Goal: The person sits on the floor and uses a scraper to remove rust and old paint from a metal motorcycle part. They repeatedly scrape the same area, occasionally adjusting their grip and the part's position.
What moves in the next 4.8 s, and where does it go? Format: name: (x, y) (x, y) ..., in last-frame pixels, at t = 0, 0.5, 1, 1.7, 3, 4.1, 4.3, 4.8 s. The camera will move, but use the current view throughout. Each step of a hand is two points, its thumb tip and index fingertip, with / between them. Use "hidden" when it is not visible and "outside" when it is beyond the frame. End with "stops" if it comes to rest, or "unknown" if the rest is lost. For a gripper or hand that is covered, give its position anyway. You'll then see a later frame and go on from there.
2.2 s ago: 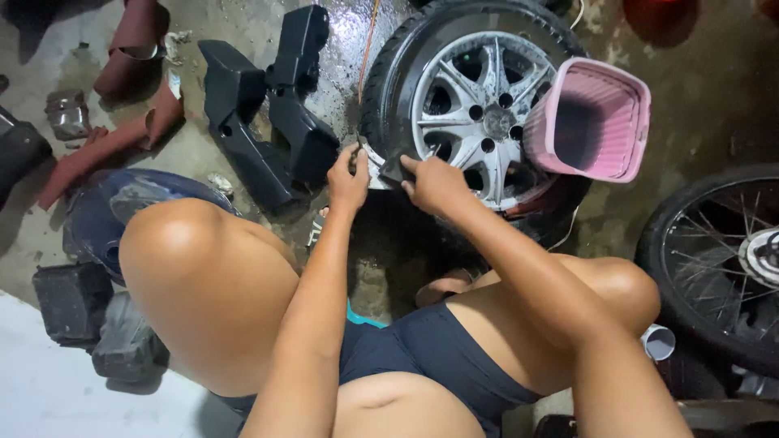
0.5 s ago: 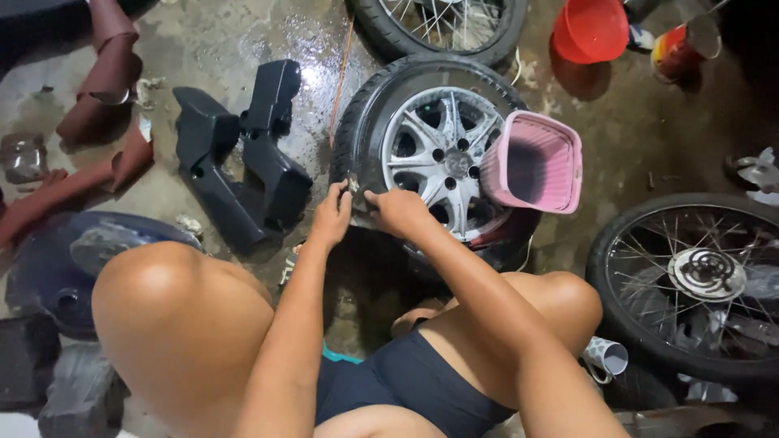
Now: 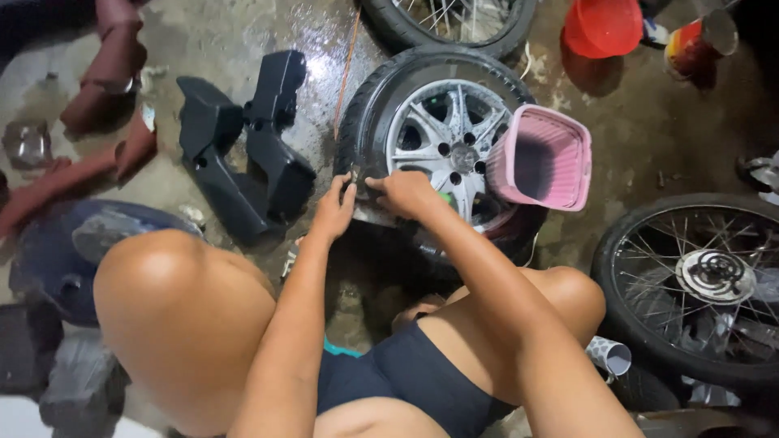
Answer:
curved metal motorcycle bracket: (371, 212) (369, 222) (373, 222) (374, 222) (367, 221) (346, 212) (347, 211) (351, 204)
green-handled scraper: (385, 190) (383, 204) (384, 196) (381, 201) (387, 197) (347, 192) (344, 192) (345, 181)
left hand: (350, 187)/(349, 180) (355, 188)/(357, 179) (354, 185)/(357, 176) (356, 189)/(359, 178) (338, 193)/(342, 183) (333, 188)/(336, 185) stops
right hand: (382, 198)/(370, 183) (384, 211)/(377, 192) (385, 208)/(375, 189) (378, 212)/(369, 187) (380, 189)/(372, 172) (349, 196)/(348, 193) (348, 200)/(348, 194) (344, 190)/(352, 192)

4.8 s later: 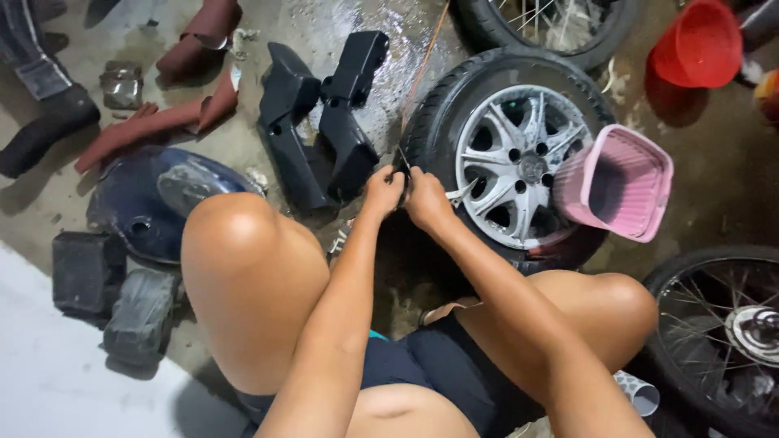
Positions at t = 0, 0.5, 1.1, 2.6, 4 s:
curved metal motorcycle bracket: (407, 197) (413, 206) (410, 203) (451, 220) (435, 192)
green-handled scraper: (409, 174) (425, 182) (416, 175) (519, 183) (527, 145)
left hand: (398, 176)/(399, 174) (400, 175)/(401, 169) (406, 193)/(396, 171) (426, 186)/(437, 164) (410, 130)/(410, 128)
right hand: (407, 182)/(413, 185) (430, 178)/(425, 184) (420, 182)/(417, 185) (523, 172)/(512, 156) (526, 138)/(518, 149)

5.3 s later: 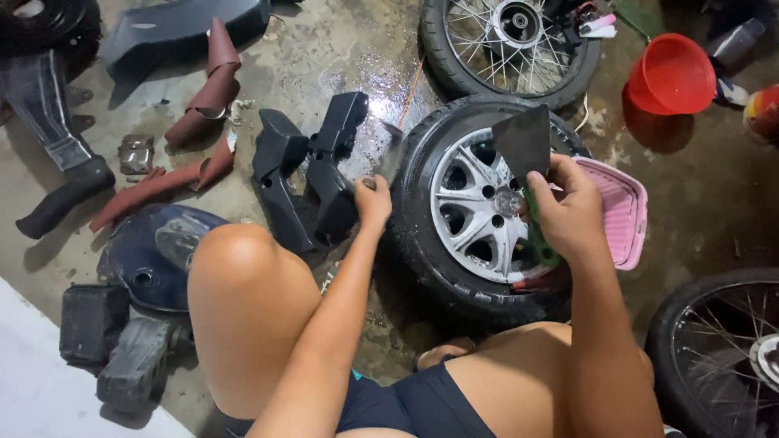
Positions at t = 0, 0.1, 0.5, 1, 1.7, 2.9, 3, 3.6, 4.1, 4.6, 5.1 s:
curved metal motorcycle bracket: (389, 162) (396, 163) (428, 152) (430, 156) (400, 192) (389, 208) (390, 210) (393, 207) (389, 209) stops
green-handled scraper: (531, 178) (527, 179) (515, 185) (500, 187) (441, 208) (421, 228) (421, 227) (415, 230) (405, 233) (396, 228) (385, 222)
left hand: (376, 176)/(374, 181) (385, 184)/(381, 189) (411, 168)/(374, 139) (420, 176)/(374, 143) (386, 194)/(348, 160) (396, 217)/(341, 165) (403, 208)/(341, 163) (399, 212)/(347, 184) (385, 205)/(343, 185) (361, 201)/(348, 191) (360, 202)/(345, 190)
right hand: (537, 174)/(530, 164) (533, 174)/(527, 164) (515, 182)/(509, 170) (503, 191)/(495, 177) (445, 217)/(445, 188) (422, 233)/(425, 217) (417, 233)/(421, 216) (417, 228)/(421, 218) (403, 239)/(409, 228) (397, 236)/(402, 223) (385, 245)/(391, 228)

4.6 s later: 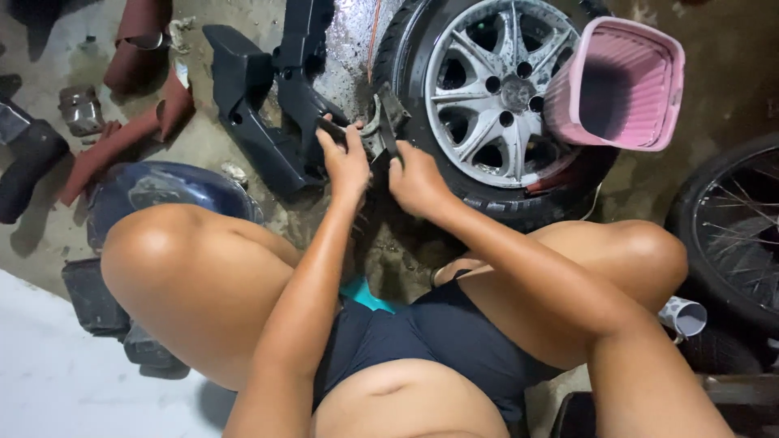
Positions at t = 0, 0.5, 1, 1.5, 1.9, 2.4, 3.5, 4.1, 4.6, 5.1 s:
green-handled scraper: (392, 150) (379, 146) (371, 152) (387, 148) (387, 155) (377, 160) (379, 154) (371, 159) (372, 157) (382, 148)
right hand: (394, 159)/(398, 143) (382, 172)/(386, 152) (373, 179)/(378, 155) (385, 156)/(387, 145) (386, 163)/(387, 155) (376, 170)/(380, 156) (375, 164)/(379, 152) (368, 170)/(371, 157) (370, 164)/(373, 154) (379, 157)/(379, 149)

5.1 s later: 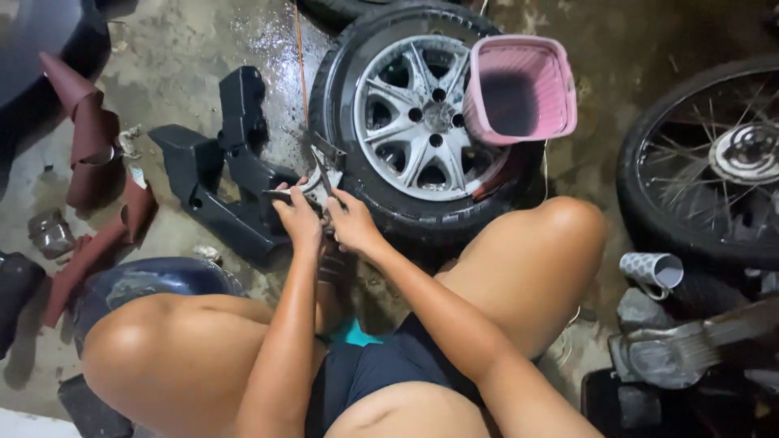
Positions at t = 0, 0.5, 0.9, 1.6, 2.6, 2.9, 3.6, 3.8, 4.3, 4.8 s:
green-handled scraper: (330, 192) (332, 195) (332, 190) (334, 197) (335, 201) (337, 197) (336, 190) (330, 201) (328, 203) (322, 212)
right hand: (328, 201)/(329, 194) (333, 205)/(334, 196) (334, 202)/(335, 192) (334, 207)/(334, 194) (335, 210)/(336, 197) (337, 207)/(337, 194) (338, 198)/(336, 193) (331, 208)/(330, 197) (330, 213)/(330, 201) (321, 222)/(325, 206)

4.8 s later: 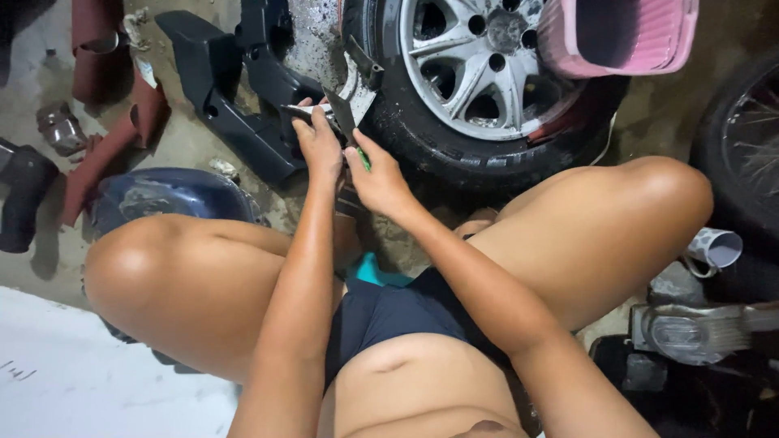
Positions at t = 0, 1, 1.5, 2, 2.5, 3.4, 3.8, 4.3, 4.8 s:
green-handled scraper: (352, 137) (359, 126) (360, 123) (363, 122) (376, 124) (374, 119) (375, 111) (384, 129) (402, 116)
left hand: (320, 106)/(312, 99) (318, 105)/(312, 98) (320, 103)/(312, 95) (320, 108)/(313, 101) (324, 109)/(316, 100) (328, 101)/(318, 95) (332, 100)/(320, 93) (330, 96)/(323, 91) (330, 87)/(324, 80)
right hand: (350, 150)/(355, 131) (363, 137)/(361, 124) (364, 135)/(361, 122) (366, 134)/(363, 123) (374, 118)/(372, 109) (373, 129)/(376, 111) (374, 123)/(377, 107) (384, 143)/(385, 120) (406, 124)/(397, 123)

